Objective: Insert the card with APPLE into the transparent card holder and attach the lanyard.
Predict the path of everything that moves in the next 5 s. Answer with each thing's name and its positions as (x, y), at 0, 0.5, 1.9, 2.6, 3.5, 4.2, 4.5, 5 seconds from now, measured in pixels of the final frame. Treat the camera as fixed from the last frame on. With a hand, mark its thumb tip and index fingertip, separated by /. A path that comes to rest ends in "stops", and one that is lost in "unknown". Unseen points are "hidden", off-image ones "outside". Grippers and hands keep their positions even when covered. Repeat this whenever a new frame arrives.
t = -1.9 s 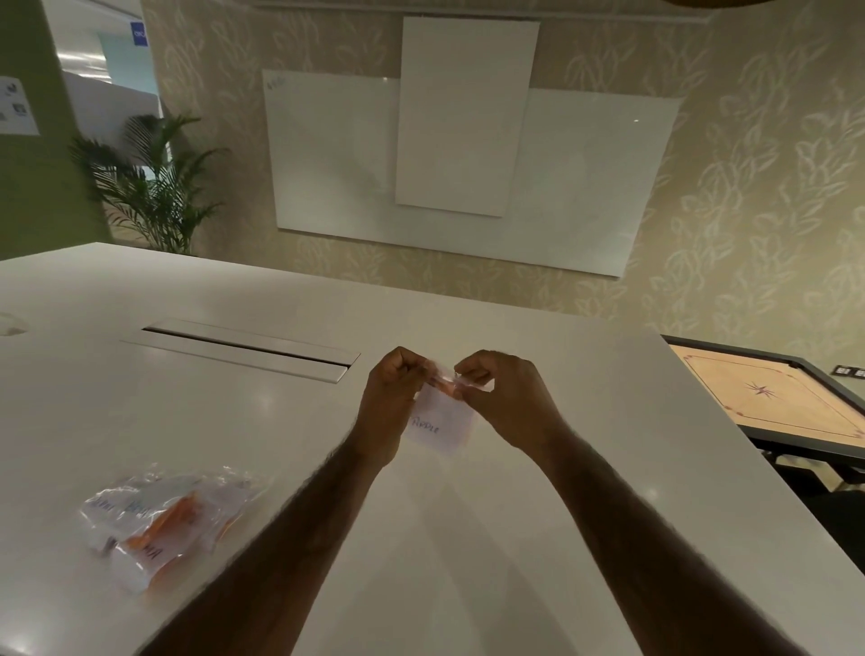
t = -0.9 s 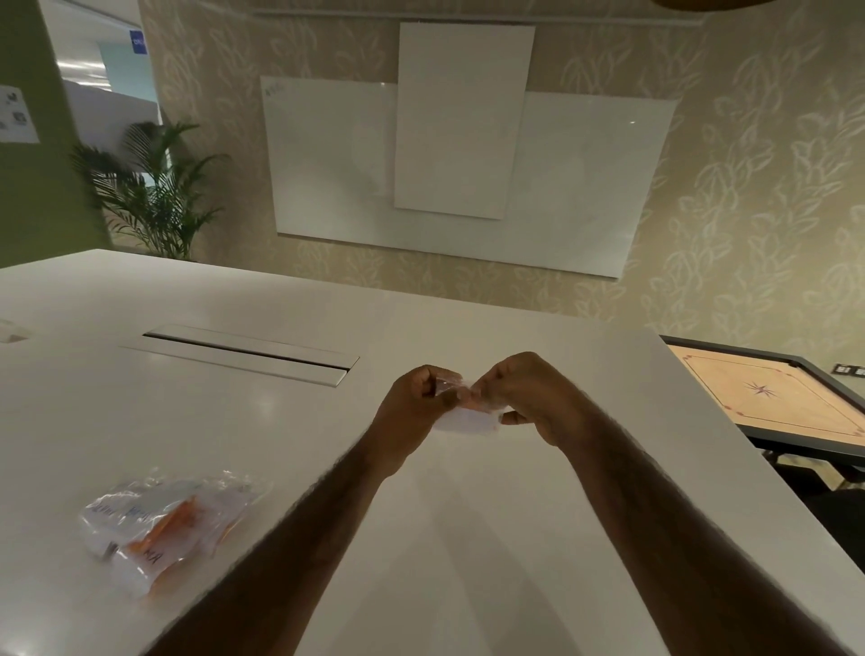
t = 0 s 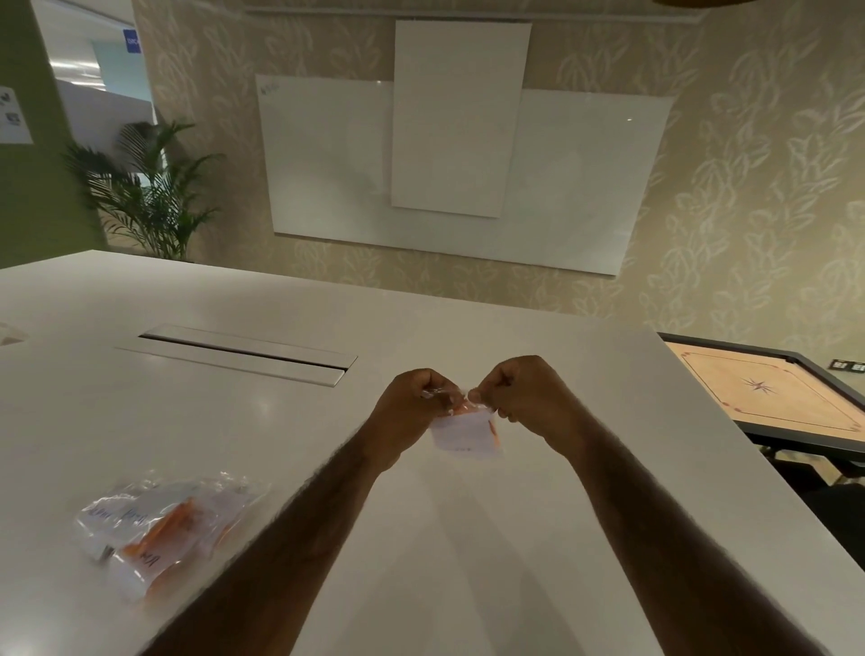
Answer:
clear card holder with white card and orange lanyard: (465, 429) (473, 443) (475, 456) (488, 454) (466, 454) (472, 443) (472, 451) (477, 450)
left hand: (459, 398)/(457, 401) (461, 421)/(460, 420) (472, 391)/(469, 396) (458, 411)/(464, 417) (460, 410)/(461, 415) (469, 408)/(469, 407) (479, 407)/(479, 410) (480, 406)/(477, 414)
right hand: (476, 400)/(482, 401) (486, 418)/(489, 409) (473, 409)/(472, 418) (482, 401)/(473, 407) (487, 417)/(485, 420) (494, 409)/(494, 409) (495, 410)/(491, 411) (505, 413)/(499, 414)

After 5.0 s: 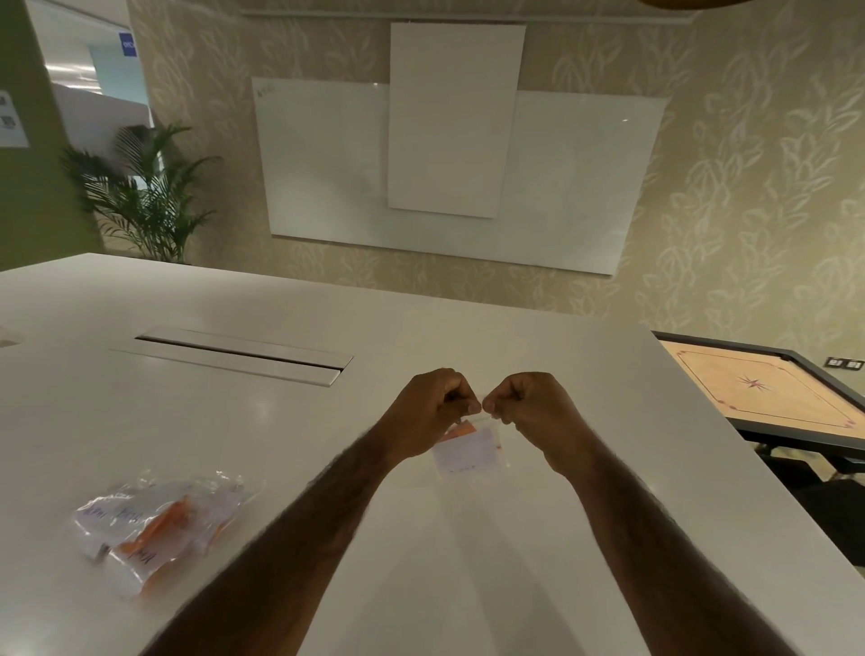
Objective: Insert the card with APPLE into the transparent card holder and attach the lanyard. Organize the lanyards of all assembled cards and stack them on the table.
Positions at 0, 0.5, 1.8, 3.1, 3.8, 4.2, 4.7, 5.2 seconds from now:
clear card holder with white card and orange lanyard: (468, 446) (473, 462) (455, 450) (461, 455) (451, 440) (365, 477) (123, 492) (111, 504)
left hand: (470, 403)/(467, 411) (455, 417)/(452, 420) (447, 400)/(454, 413) (424, 412)/(429, 420) (427, 386)/(425, 399) (336, 442)/(336, 429) (121, 444)/(133, 435) (124, 474)/(107, 496)
right hand: (495, 410)/(489, 411) (501, 417)/(500, 421) (479, 415)/(477, 422) (484, 418)/(493, 429) (492, 405)/(485, 409) (402, 440)/(396, 444) (175, 462)/(169, 463) (159, 478)/(143, 486)

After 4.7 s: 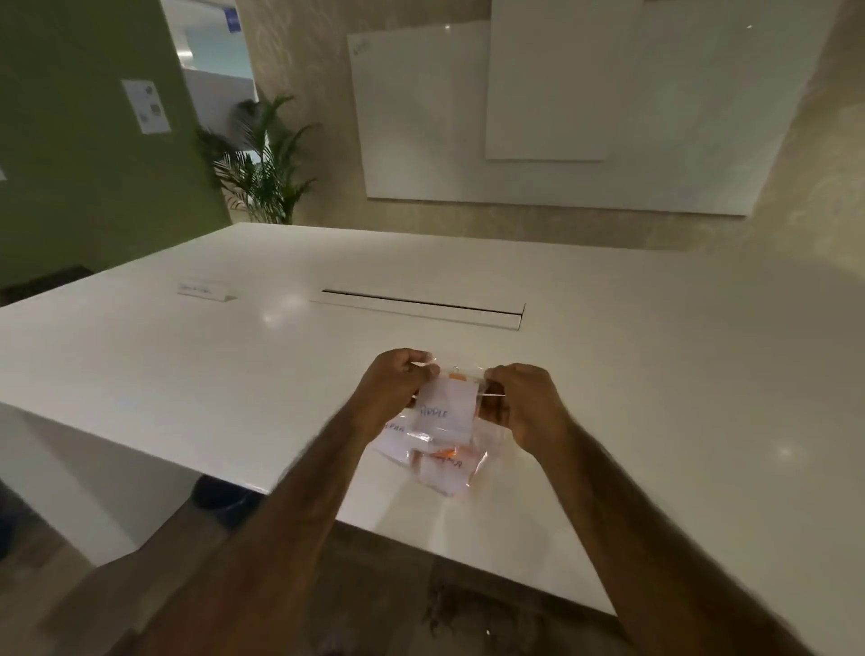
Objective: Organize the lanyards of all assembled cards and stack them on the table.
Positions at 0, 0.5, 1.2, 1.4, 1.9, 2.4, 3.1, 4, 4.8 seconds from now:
clear card holder with white card and orange lanyard: (445, 406) (423, 418) (441, 440) (447, 446) (448, 440) (462, 423) (443, 413) (452, 411) (361, 360)
pile of clear card holders with orange lanyards: (441, 460) (441, 460) (441, 460) (441, 460) (441, 460) (441, 460) (442, 447) (452, 441) (366, 383)
left hand: (435, 366)/(433, 360) (423, 394)/(414, 412) (441, 409)/(423, 420) (443, 414)/(431, 429) (447, 395)/(440, 408) (451, 389)/(443, 401) (415, 426)/(403, 434) (447, 397)/(443, 414) (347, 346)/(359, 358)
right hand: (486, 382)/(485, 382) (461, 397)/(458, 402) (457, 421)/(460, 436) (456, 419)/(466, 436) (451, 406)/(457, 422) (461, 387)/(479, 414) (448, 391)/(465, 420) (459, 375)/(468, 408) (364, 343)/(368, 362)

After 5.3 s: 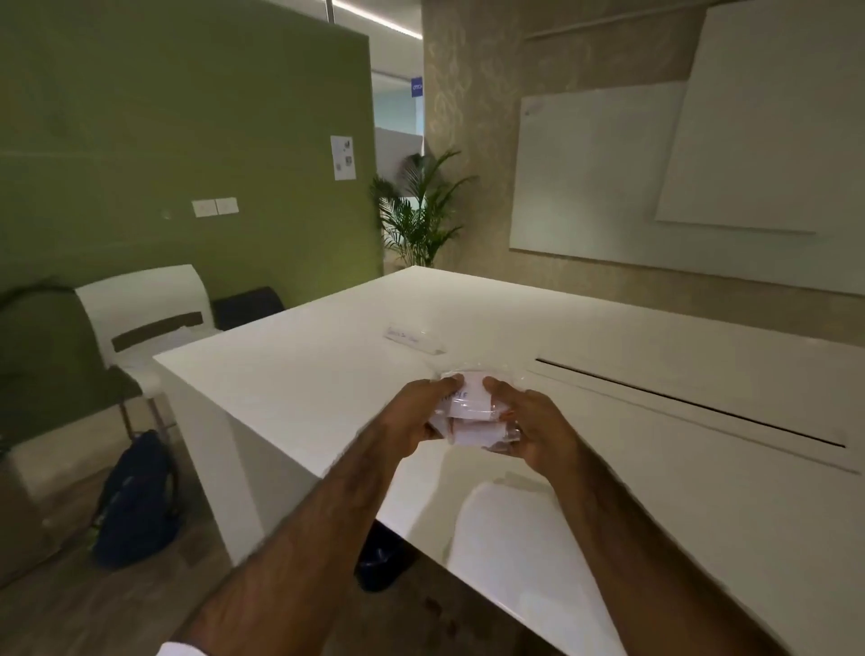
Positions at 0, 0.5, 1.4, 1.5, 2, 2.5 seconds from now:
clear card holder with white card and orange lanyard: (472, 396) (378, 332) (350, 333) (353, 336) stops
pile of clear card holders with orange lanyards: (474, 425) (351, 325) (301, 307) (303, 308) (314, 318) (312, 317)
left hand: (453, 375)/(461, 386) (370, 318)/(381, 330) (346, 325)/(353, 333) (349, 328)/(356, 335) (352, 330)/(354, 343) (346, 328)/(359, 338)
right hand: (476, 379)/(473, 394) (384, 316)/(385, 329) (366, 332)/(365, 336) (371, 335)/(371, 340) (374, 330)/(387, 354) (370, 338)/(393, 338)

